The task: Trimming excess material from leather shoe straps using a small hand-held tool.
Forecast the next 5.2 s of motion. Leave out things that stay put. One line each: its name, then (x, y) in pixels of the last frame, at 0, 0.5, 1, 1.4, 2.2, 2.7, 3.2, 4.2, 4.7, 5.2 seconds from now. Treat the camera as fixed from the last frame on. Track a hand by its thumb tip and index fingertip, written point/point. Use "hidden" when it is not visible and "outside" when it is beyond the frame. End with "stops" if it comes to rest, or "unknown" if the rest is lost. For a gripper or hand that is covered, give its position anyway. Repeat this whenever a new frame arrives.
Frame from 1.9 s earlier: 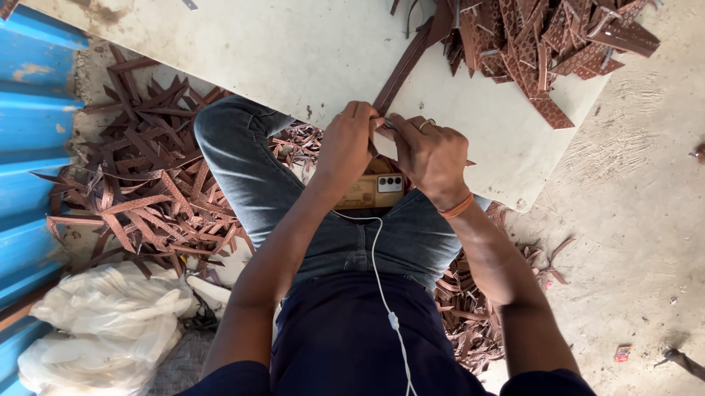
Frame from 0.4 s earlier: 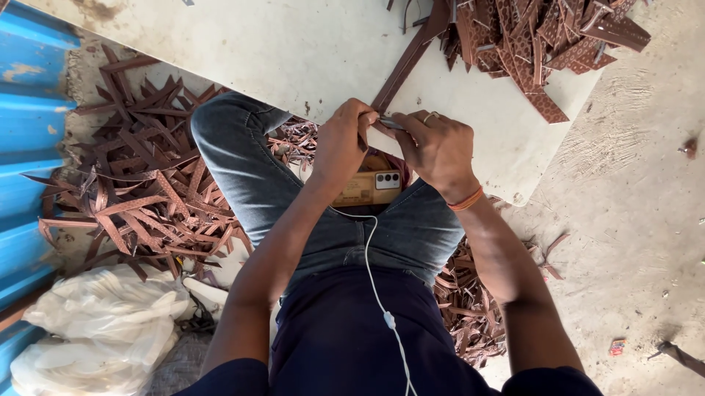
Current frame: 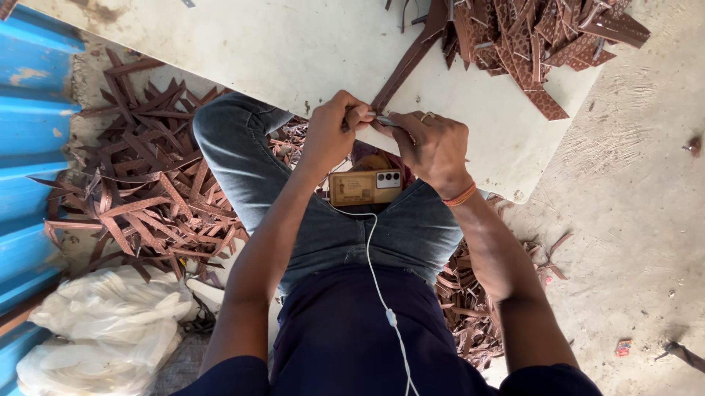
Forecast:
small red-handled thread snips: (387, 121) (388, 118) (387, 118) (379, 116) (378, 118) (377, 117) (392, 140) (446, 116) (421, 109) (449, 139)
brown V-shaped leather strap: (384, 96) (382, 94) (377, 94) (378, 96) (374, 94) (376, 98) (378, 112) hidden hidden hidden
brown V-shaped leather strap: hidden hidden hidden hidden hidden hidden hidden outside (394, 59) (384, 121)
left hand: (360, 104)/(362, 108) (360, 105)/(361, 110) (356, 117)/(352, 112) (353, 115)/(350, 108) (343, 108)/(347, 113) (342, 109)/(347, 113) (283, 145)/(286, 145) outside (401, 152)/(402, 154) (365, 133)/(354, 125)
right hand: (392, 125)/(394, 121) (390, 124)/(394, 116) (388, 120)/(391, 108) (388, 119)/(389, 117) (380, 122)/(385, 114) (375, 118)/(387, 119) (389, 143)/(395, 131) (428, 104)/(422, 100) (400, 112)/(404, 116) (446, 133)/(423, 116)

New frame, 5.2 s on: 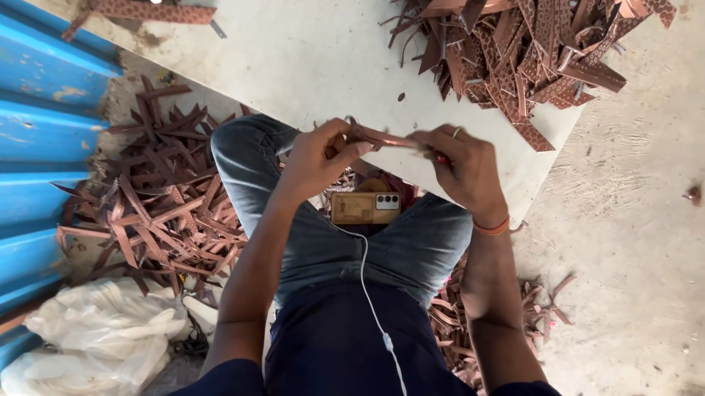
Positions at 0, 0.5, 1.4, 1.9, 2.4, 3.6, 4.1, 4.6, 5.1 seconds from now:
small red-handled thread snips: (436, 156) (385, 155) (380, 122) (399, 143) (393, 135) (394, 131) (398, 135) (371, 124) (373, 126)
brown V-shaped leather strap: (380, 137) (342, 111) (353, 103) (357, 99) (363, 102) stops
left hand: (364, 147)/(354, 141) (331, 124)/(346, 141) (358, 130)/(347, 115) (349, 124)/(356, 110) (355, 116)/(356, 114) (359, 120)/(359, 116) (356, 121)/(358, 115) (356, 124)/(357, 114) (352, 109)/(356, 115)
right hand: (434, 152)/(414, 134) (389, 156)/(378, 132) (367, 126)/(386, 108) (397, 145)/(401, 132) (393, 134)/(395, 126) (385, 127)/(386, 114) (383, 130)/(386, 114) (376, 128)/(378, 119) (378, 130)/(377, 116)

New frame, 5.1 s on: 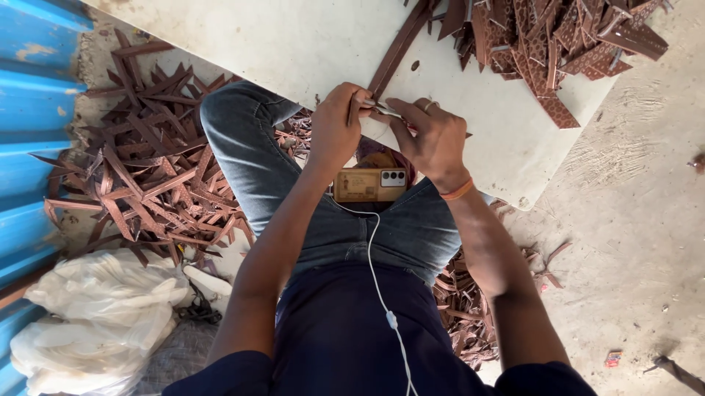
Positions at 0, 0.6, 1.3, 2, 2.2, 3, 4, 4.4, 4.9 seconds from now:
small red-handled thread snips: (387, 110) (381, 104) (376, 110) (380, 108) (390, 116) (400, 126) (442, 138) (452, 134) (445, 128)
left hand: (362, 90)/(366, 96) (357, 104)/(362, 97) (353, 90)/(362, 100) (340, 94)/(353, 105) (340, 93)/(352, 103) (264, 133)/(279, 139) outside/(539, 375) outside outside
right hand: (393, 115)/(392, 99) (387, 104)/(388, 101) (385, 113)/(389, 114) (381, 109)/(385, 109) (381, 113)/(389, 105) (384, 128)/(402, 116) (426, 125)/(418, 124) (435, 115)/(427, 113) (432, 114)/(421, 114)

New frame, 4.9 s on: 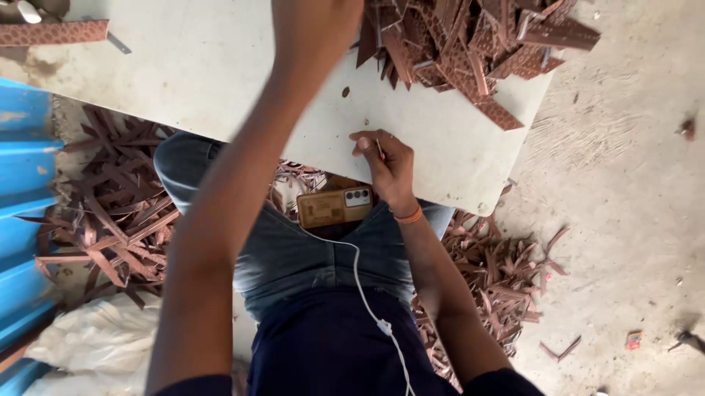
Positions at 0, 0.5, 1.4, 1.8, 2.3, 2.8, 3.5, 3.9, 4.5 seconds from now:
small red-handled thread snips: (380, 150) (388, 149) (335, 140) (306, 160) (335, 158) (318, 155) (305, 145) stops
brown V-shaped leather strap: hidden hidden (286, 119) (289, 121) (301, 122) (300, 123) (301, 125) (299, 126) (286, 128)
right hand: (364, 139)/(356, 138) (369, 137)/(362, 137) (334, 144)/(328, 125) (318, 155)/(304, 146) (331, 156)/(333, 144) (313, 158)/(314, 140) (311, 148)/(315, 144) (307, 154)/(312, 143) (305, 154)/(307, 141)

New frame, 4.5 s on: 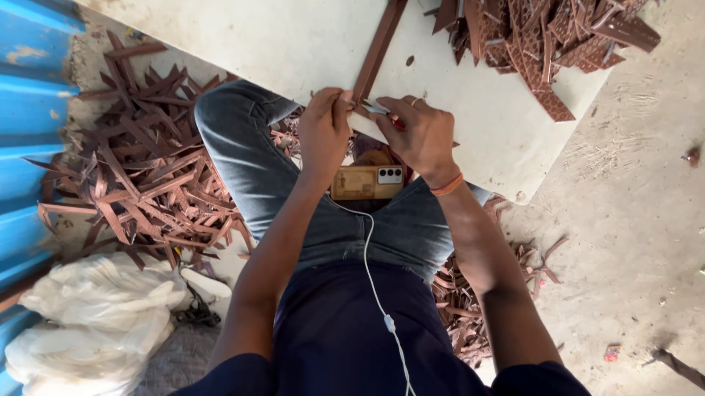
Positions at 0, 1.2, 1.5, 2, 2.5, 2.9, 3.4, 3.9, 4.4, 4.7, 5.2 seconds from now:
small red-handled thread snips: (382, 111) (428, 138) (376, 139) (505, 128) (510, 128) (503, 127) (505, 133) (424, 113) (411, 89) (383, 108) (398, 104)
brown V-shaped leather strap: (363, 86) (417, 111) (369, 87) hidden hidden hidden hidden hidden hidden hidden hidden
brown V-shaped leather strap: hidden hidden hidden hidden hidden outside (355, 89) (365, 86) (366, 82) (371, 74) (378, 72)
left hand: (346, 93)/(346, 98) (251, 90)/(267, 108) (311, 136)/(321, 145) (402, 130)/(396, 129) outside outside (349, 98)/(349, 87) (364, 107)/(359, 91) (365, 109)/(359, 92) (364, 112)/(365, 96) (367, 85)/(365, 84)
right hand: (379, 115)/(382, 103) (412, 134)/(420, 136) (369, 148)/(363, 131) (491, 119)/(480, 111) (502, 113)/(484, 112) (496, 113)/(476, 111) (493, 121)/(476, 119) (419, 108)/(417, 85) (401, 90)/(417, 77) (369, 105)/(380, 101) (393, 106)/(397, 91)

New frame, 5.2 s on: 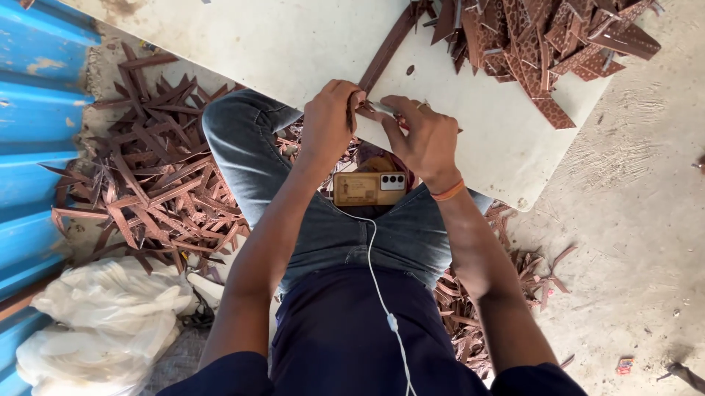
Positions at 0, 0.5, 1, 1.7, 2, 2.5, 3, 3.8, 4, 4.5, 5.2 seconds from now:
small red-handled thread snips: (389, 112) (377, 105) (381, 109) (380, 109) (378, 110) (385, 112) (377, 104) (377, 108) (368, 104) (366, 107) (361, 108)
left hand: (359, 94)/(358, 93) (365, 103)/(361, 95) (363, 92)/(361, 95) (356, 103)/(356, 100) (354, 100)/(356, 100) (352, 100)/(350, 98) (340, 96)/(347, 100) (341, 97)/(343, 102) (342, 97)/(348, 102) (335, 98)/(338, 105) (321, 95)/(333, 103)
right hand: (384, 115)/(388, 100) (377, 108)/(382, 104) (383, 113)/(387, 103) (384, 111)/(387, 108) (381, 115)/(385, 107) (379, 113)/(383, 105) (377, 109)/(380, 106) (370, 109)/(382, 106) (371, 107)/(381, 107) (364, 110)/(372, 104) (360, 112)/(369, 106)

